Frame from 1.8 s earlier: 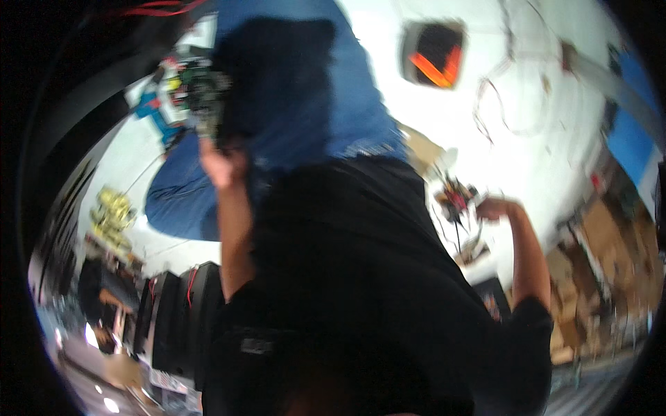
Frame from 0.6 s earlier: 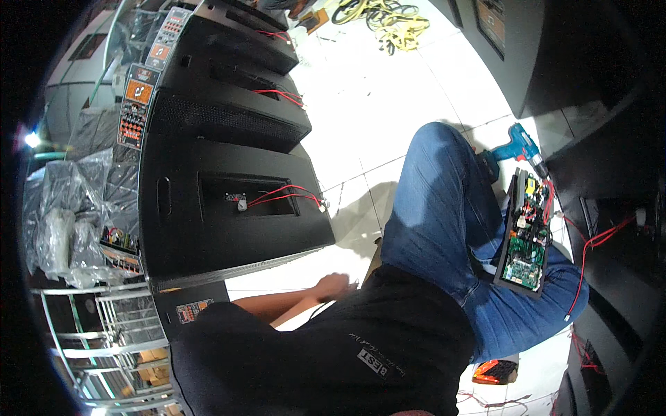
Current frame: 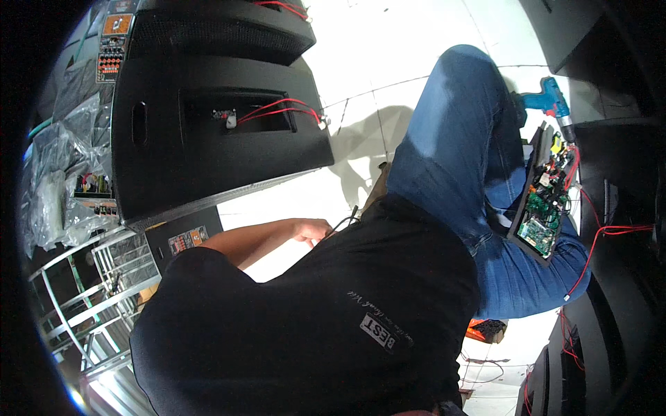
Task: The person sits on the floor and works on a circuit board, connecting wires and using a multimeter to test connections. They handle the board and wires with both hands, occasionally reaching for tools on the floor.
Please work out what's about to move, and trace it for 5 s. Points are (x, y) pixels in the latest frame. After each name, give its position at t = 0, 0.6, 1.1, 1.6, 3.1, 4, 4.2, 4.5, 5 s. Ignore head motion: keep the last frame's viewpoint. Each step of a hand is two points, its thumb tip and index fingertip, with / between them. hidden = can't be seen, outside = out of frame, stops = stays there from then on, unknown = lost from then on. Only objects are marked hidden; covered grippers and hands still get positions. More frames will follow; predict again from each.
thin black power cord: (331, 229) (313, 146) (290, 54) (260, 37) outside (355, 45) (371, 53) (346, 27) (332, 62)
left hand: (338, 238)/(337, 240) (315, 143)/(312, 144) (291, 22)/(286, 30) outside outside (351, 8)/(348, 17) (365, 29)/(366, 34) outside/(334, 2) (387, 102)/(384, 97)
right hand: (482, 283)/(481, 282) (482, 290)/(483, 288) (476, 295)/(478, 292) (418, 317)/(417, 312) (405, 297)/(404, 297) (482, 301)/(481, 302) (494, 294)/(494, 297) (503, 274)/(504, 278) (510, 275)/(512, 280)

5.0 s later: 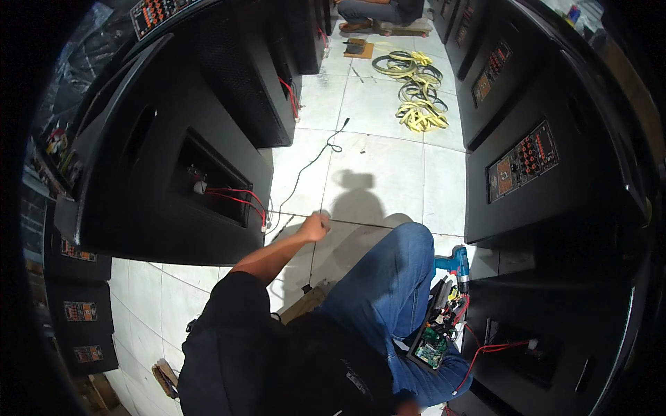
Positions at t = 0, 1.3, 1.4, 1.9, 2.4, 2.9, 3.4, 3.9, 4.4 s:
green amplifier circuit board on black panel: (437, 326) (441, 325) (444, 325) (447, 324) (451, 326) (446, 324) stops
thin black power cord: (304, 171) (301, 184) (289, 202) (284, 220) (283, 222) (268, 250) (275, 208) (293, 173) (328, 141)
power strip on wooden reel with red wire: hidden hidden (217, 328) (217, 328) (214, 325) (220, 312) (250, 283) (287, 262) (311, 190)
left hand: (330, 228)/(328, 221) (261, 279)/(258, 281) (244, 287)/(243, 288) (192, 315)/(187, 314) (197, 321)/(195, 320) (220, 314)/(218, 311) (269, 280)/(266, 279) (301, 210)/(297, 210) (312, 140)/(306, 139)
right hand: (402, 383)/(403, 387) (434, 370)/(431, 378) (436, 371)/(432, 377) (439, 370)/(437, 375) (440, 372)/(438, 377) (437, 368)/(436, 374) (432, 369)/(430, 379) stops

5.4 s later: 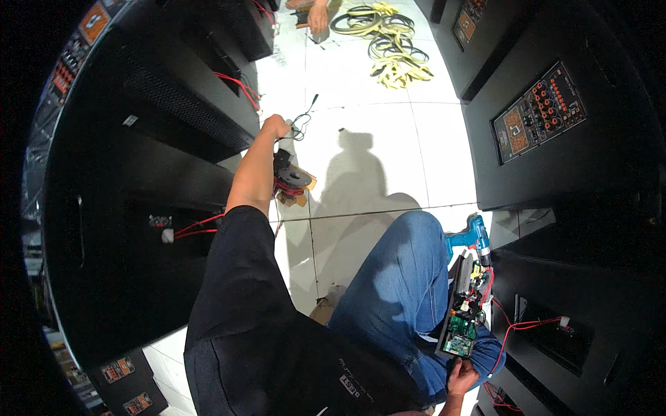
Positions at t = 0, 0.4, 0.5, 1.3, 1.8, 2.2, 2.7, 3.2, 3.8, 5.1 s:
green amplifier circuit board on black panel: (465, 308) (464, 313) (463, 314) (461, 306) (468, 314) (459, 308) (451, 299) (443, 324) (448, 317) (467, 326)
thin black power cord: (299, 125) (301, 131) (302, 97) (280, 95) stops
red speaker wires with white connectors: (522, 326) (522, 326) (522, 326) (522, 326) (522, 326) (522, 326) (522, 326) (522, 326) (524, 334) (524, 365)
left hand: (286, 128)/(279, 127) (301, 124)/(294, 122) (300, 98)/(289, 84) (417, 252)/(423, 224) (413, 249)/(422, 226) (420, 276)/(432, 256) (459, 279)/(454, 282) (448, 302)/(447, 294) (456, 299)/(464, 293) (482, 309)/(478, 307)
right hand: (460, 358)/(459, 367) (459, 364)/(458, 372) (459, 364)/(459, 373) (457, 357)/(457, 365) (462, 353)/(463, 357) (472, 322)/(474, 323) (474, 293)/(466, 304) (461, 341)/(445, 345) (508, 334)/(508, 334) (485, 389)/(492, 382)

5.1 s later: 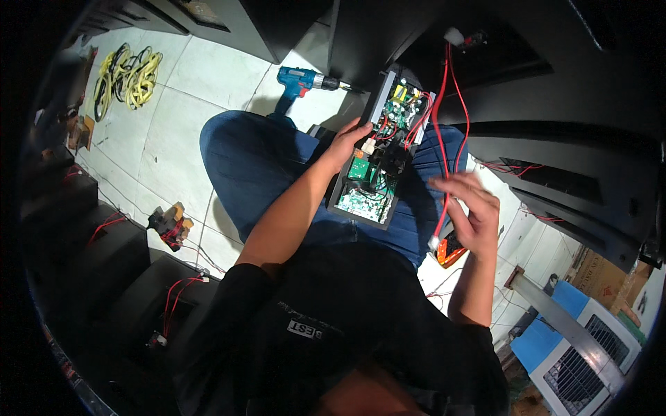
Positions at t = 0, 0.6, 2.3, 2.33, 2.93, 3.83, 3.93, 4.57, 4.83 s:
red speaker wires with white connectors: (450, 130) (429, 84) (449, 82) (448, 82) (443, 80) (449, 96) stops
left hand: (370, 122)/(374, 121) (378, 123)/(373, 121) (388, 127)/(392, 119) (388, 128)/(392, 119) (384, 126)/(384, 120) (380, 181)/(381, 171) (376, 181)/(378, 172) (384, 189)/(381, 179) (383, 191)/(381, 184)
right hand: (444, 197)/(440, 183) (420, 114)/(420, 108) (423, 108)/(428, 109) (423, 108)/(428, 109) (413, 106)/(417, 101) (399, 168)/(399, 159) (396, 165)/(394, 161) (401, 165)/(398, 163) (403, 165)/(399, 163)

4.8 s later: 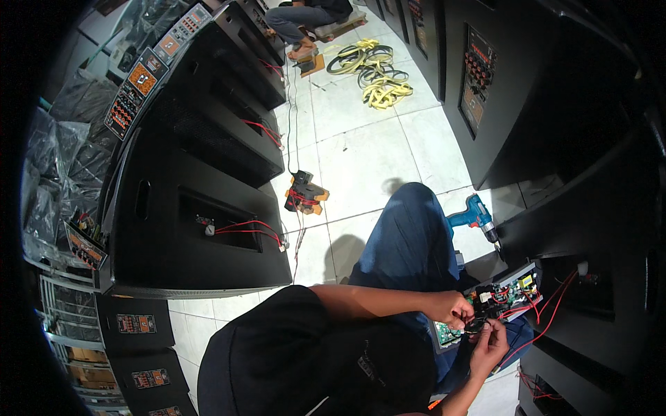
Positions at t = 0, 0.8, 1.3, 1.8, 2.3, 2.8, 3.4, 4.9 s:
left hand: (462, 329)/(464, 325) (457, 338)/(461, 336) (453, 340)/(459, 336) (463, 330)/(466, 324) (455, 327)/(466, 322) (452, 330)/(461, 324) (462, 329)/(469, 323) (468, 327)/(468, 325)
right hand: (488, 324)/(486, 322) (479, 327)/(485, 320) (468, 334)/(484, 320) (477, 331)/(494, 319) (474, 327)/(489, 309) (466, 330)/(482, 311) (474, 329)/(494, 313) (475, 329)/(485, 318)

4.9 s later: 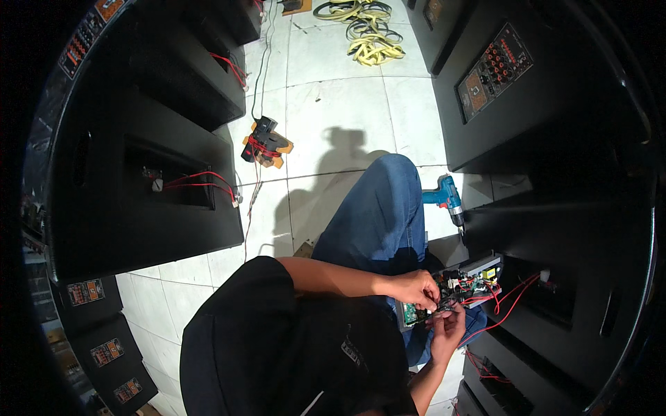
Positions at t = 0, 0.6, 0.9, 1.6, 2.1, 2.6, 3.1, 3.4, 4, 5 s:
left hand: (433, 310)/(433, 306) (432, 313)/(436, 309) (438, 307)/(443, 306) (435, 308)/(440, 307) (434, 304)/(438, 300) (436, 306)/(437, 302) (429, 301)/(432, 293) (429, 303)/(435, 303) (433, 321)/(438, 317) (424, 294)/(435, 284)
right hand: (439, 312)/(449, 302) (441, 310)/(450, 303) (446, 312)/(450, 315) (438, 316)/(445, 316) (440, 311)/(440, 313) (438, 311)/(440, 312) (439, 308)/(440, 307) (439, 326)/(440, 325) (482, 321)/(505, 311) (456, 303)/(452, 302)

